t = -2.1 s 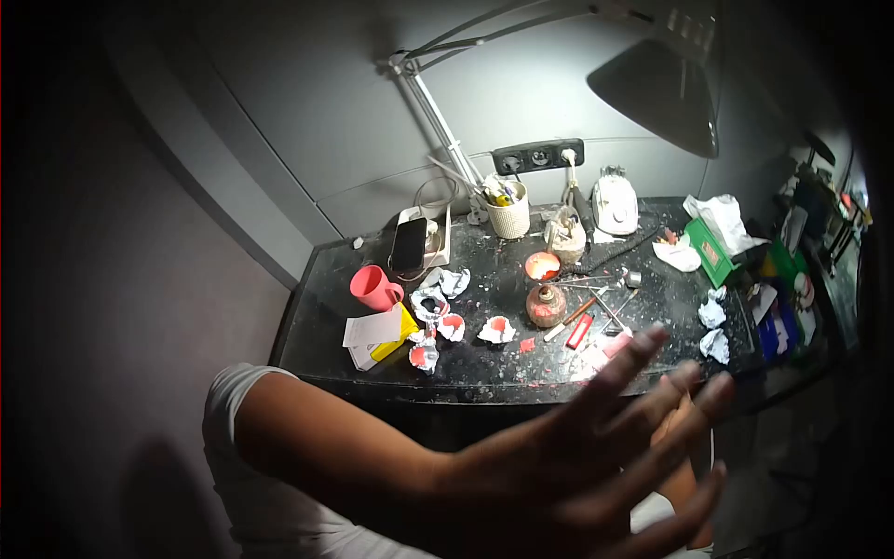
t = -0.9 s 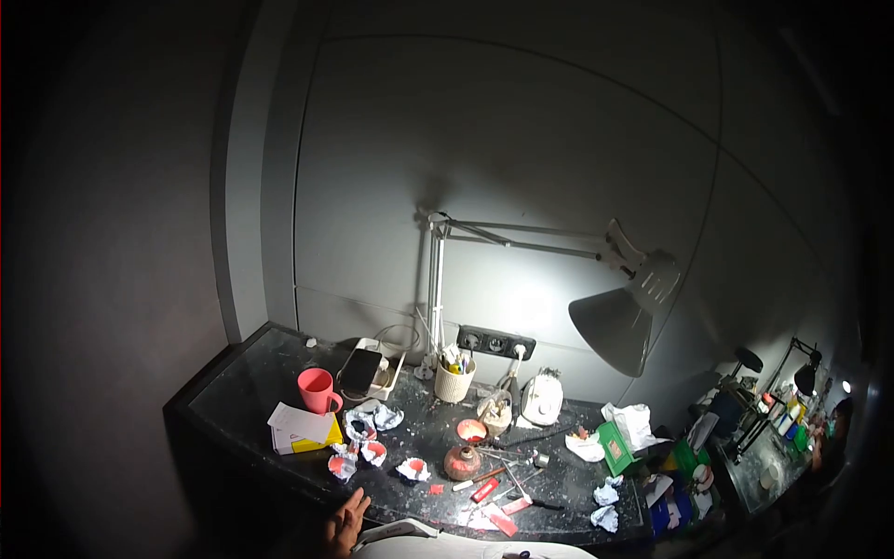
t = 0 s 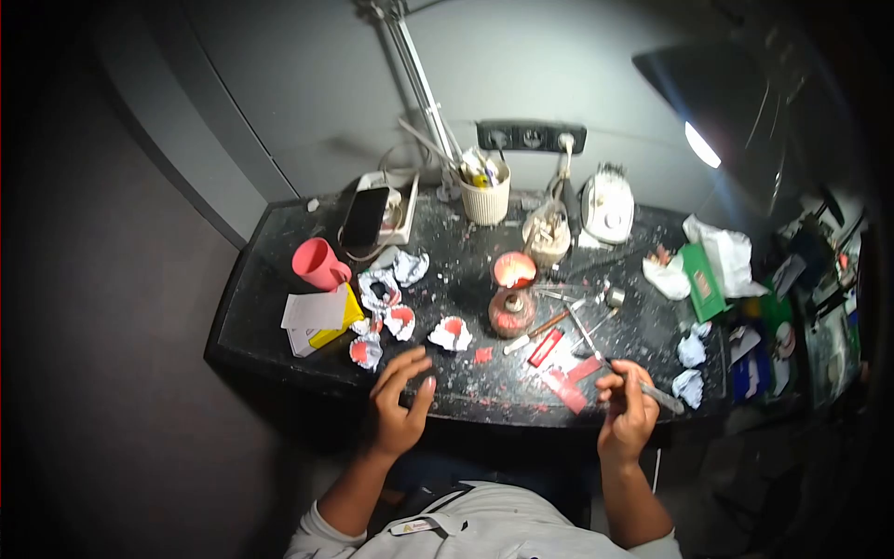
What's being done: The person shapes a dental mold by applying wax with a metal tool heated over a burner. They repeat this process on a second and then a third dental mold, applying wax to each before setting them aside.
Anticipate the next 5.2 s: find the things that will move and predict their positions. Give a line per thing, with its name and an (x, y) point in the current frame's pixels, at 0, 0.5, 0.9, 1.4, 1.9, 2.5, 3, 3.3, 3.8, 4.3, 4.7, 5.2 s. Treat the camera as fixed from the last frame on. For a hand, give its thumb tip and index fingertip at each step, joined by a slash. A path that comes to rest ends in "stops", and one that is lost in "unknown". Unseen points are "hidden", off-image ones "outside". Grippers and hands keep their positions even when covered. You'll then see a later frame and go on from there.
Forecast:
white dental mold with pink wax: (450, 333) (458, 303) (457, 238) (528, 319) (531, 339) (511, 315) (496, 309) (494, 315) (509, 326) (510, 335) (510, 336) (508, 325)
flat metal wax knife: (643, 387) (598, 298) (587, 334) (576, 351) (566, 356) (582, 338) (604, 361) (584, 372) (584, 386) (587, 395) (585, 393) (621, 352)
left hand: (428, 378)/(427, 362) (450, 306)/(445, 287) (434, 253)/(442, 240) (512, 347)/(512, 274) (510, 340)/(530, 286) (510, 336)/(503, 285) (507, 326)/(499, 283) (508, 333)/(495, 290) (507, 331)/(514, 305) (498, 324)/(523, 314) (497, 322)/(524, 315) (495, 318)/(518, 298)
right hand: (634, 371)/(616, 365) (567, 285)/(545, 277) (561, 307)/(555, 287) (528, 345)/(550, 293) (537, 333)/(539, 302) (555, 313)/(559, 280) (568, 325)/(560, 304) (546, 338)/(546, 312) (539, 346)/(545, 324) (541, 350)/(543, 331) (541, 347)/(541, 328) (580, 323)/(577, 305)

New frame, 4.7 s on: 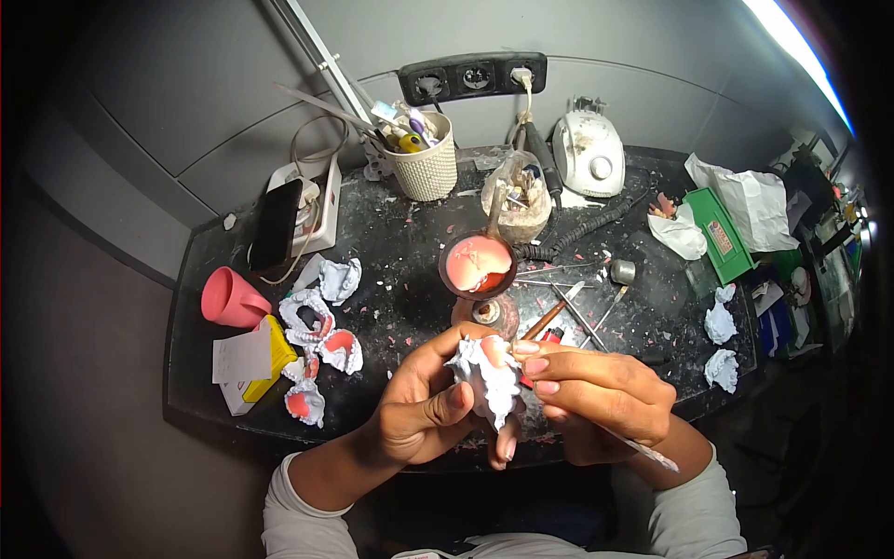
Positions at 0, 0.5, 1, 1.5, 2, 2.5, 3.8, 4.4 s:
white dental mold with pink wax: (487, 375) (479, 362) (480, 359) (468, 373) (468, 371) (471, 370) (466, 347) (483, 384)
flat metal wax knife: (608, 429) (656, 374) (657, 406) (621, 406) (615, 408) (621, 404) (662, 363) (586, 464)
left hand: (457, 382)/(505, 343) (453, 374)/(490, 320) (454, 366)/(499, 315) (436, 333)/(499, 328) (433, 331)/(496, 330) (438, 336)/(495, 322) (462, 381)/(446, 310) (482, 396)/(469, 390)
right hand: (540, 399)/(539, 383) (610, 365)/(599, 329) (619, 429)/(583, 345) (541, 423)/(540, 383) (537, 427)/(534, 385) (536, 421)/(536, 381) (623, 361)/(610, 332) (525, 415)/(528, 396)

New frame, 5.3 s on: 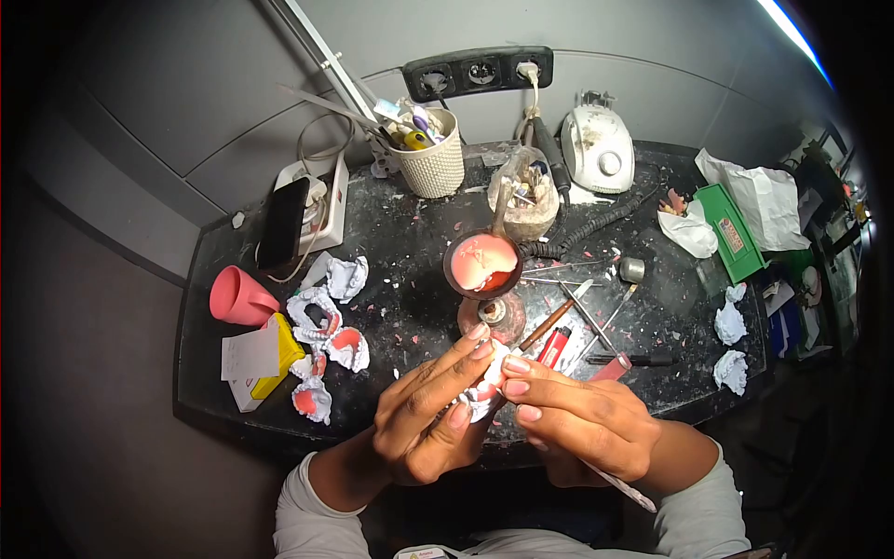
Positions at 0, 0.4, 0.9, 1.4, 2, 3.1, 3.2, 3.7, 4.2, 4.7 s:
white dental mold with pink wax: (482, 384) (482, 383) (478, 360) (481, 360) (461, 381) (444, 405) (442, 406) (437, 405) (445, 403) (455, 399)
flat metal wax knife: (590, 464) (613, 439) (627, 382) (635, 373) (616, 399) (574, 452) (573, 452) (568, 452) (572, 458) (563, 469)
left hand: (475, 391)/(458, 394) (480, 392)/(464, 383) (479, 384)/(460, 336) (475, 385)/(456, 322) (427, 351)/(479, 320) (455, 364)/(466, 359) (456, 366)/(464, 363) (456, 368)/(462, 370) (449, 359)/(463, 361) (438, 355)/(468, 352)
right hand: (526, 418)/(527, 401) (538, 410)/(534, 391) (562, 375)/(555, 357) (572, 372)/(563, 355) (554, 401)/(550, 377) (506, 426)/(493, 420) (504, 429)/(489, 421) (506, 430)/(486, 420) (509, 433)/(490, 416) (509, 430)/(496, 415)

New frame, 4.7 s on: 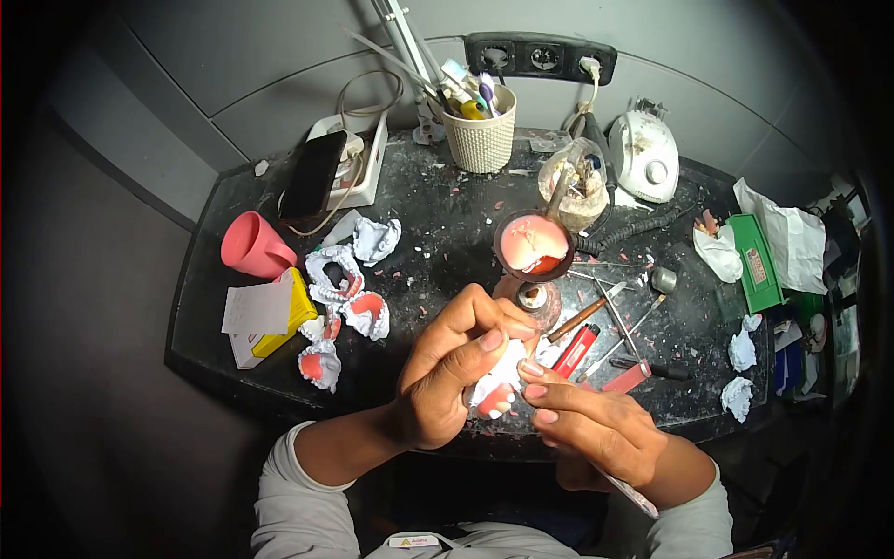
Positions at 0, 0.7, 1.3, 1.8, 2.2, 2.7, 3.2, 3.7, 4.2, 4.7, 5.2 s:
white dental mold with pink wax: (497, 383) (484, 390) (483, 390) (481, 387) (483, 372) (370, 209) (402, 278) (464, 311) (477, 316) (446, 322) (429, 314)
flat metal wax knife: (598, 468) (612, 441) (609, 446) (613, 423) (678, 379) (620, 266) (633, 256) (624, 250) stops
left hand: (489, 334)/(516, 335) (502, 334)/(505, 366) (503, 333)/(511, 368) (502, 331)/(501, 361) (482, 316)/(514, 337) (360, 212)/(338, 171) (408, 306)/(373, 261) (452, 328)/(486, 319) (453, 335)/(496, 331) (445, 339)/(419, 301) (426, 331)/(397, 282)
right hand: (544, 422)/(542, 405) (538, 427)/(534, 411) (532, 417)/(530, 402) (541, 404)/(539, 396) (647, 357)/(637, 332) (601, 262)/(588, 272) (606, 271)/(589, 299) (616, 283)/(607, 293) (612, 284)/(604, 297) stops

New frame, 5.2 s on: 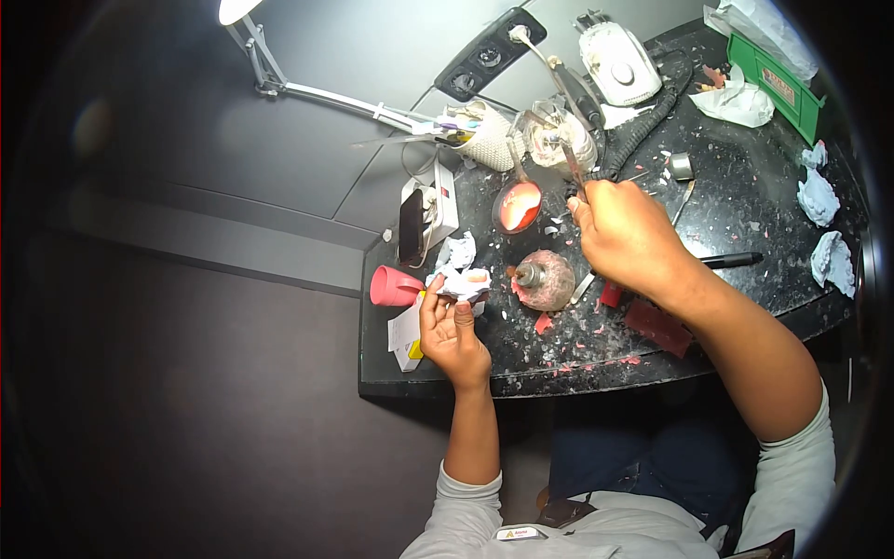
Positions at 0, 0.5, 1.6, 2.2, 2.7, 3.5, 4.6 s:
white dental mold with pink wax: (465, 284) (483, 274) (460, 308) (472, 295) (478, 266) (470, 289) (449, 383)
left hand: (461, 294)/(440, 272) (486, 283)/(453, 257) (426, 295)/(458, 278) (444, 284)/(460, 259) (472, 273)/(450, 249) (457, 296)/(444, 271) (402, 395)/(419, 329)

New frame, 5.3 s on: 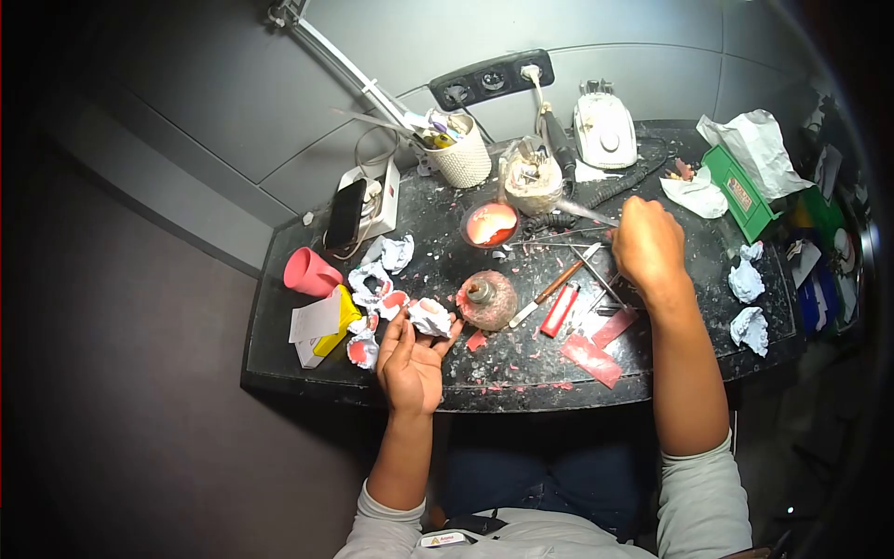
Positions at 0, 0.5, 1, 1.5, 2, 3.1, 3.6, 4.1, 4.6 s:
white dental mold with pink wax: (430, 317) (450, 299) (392, 230) (390, 246) (399, 248) (417, 267) (436, 295) (443, 305) (451, 311)
flat metal wax knife: (587, 214) (553, 226) stops
thin metal wax spatula: (598, 277) (582, 258) (585, 196) (597, 184) (591, 209) (550, 206) (536, 233) (531, 236) (518, 262)
small pink wax strip: (612, 328) (612, 328) (533, 259) (556, 255) stops
left hand: (405, 320)/(417, 297) (422, 298)/(434, 281) (369, 230)/(380, 210) (363, 246)/(375, 219) (374, 246)/(387, 220) (426, 290)/(406, 238) (445, 317)/(426, 261) (444, 327)/(433, 271) (451, 332)/(443, 276)
right hand: (621, 226)/(628, 228) (591, 276)/(605, 258) (574, 195)/(580, 192) (591, 170)/(590, 168) (590, 176)/(593, 186) (560, 198)/(560, 190) (551, 217)/(548, 210) (547, 221)/(547, 213) (530, 251)/(535, 241)

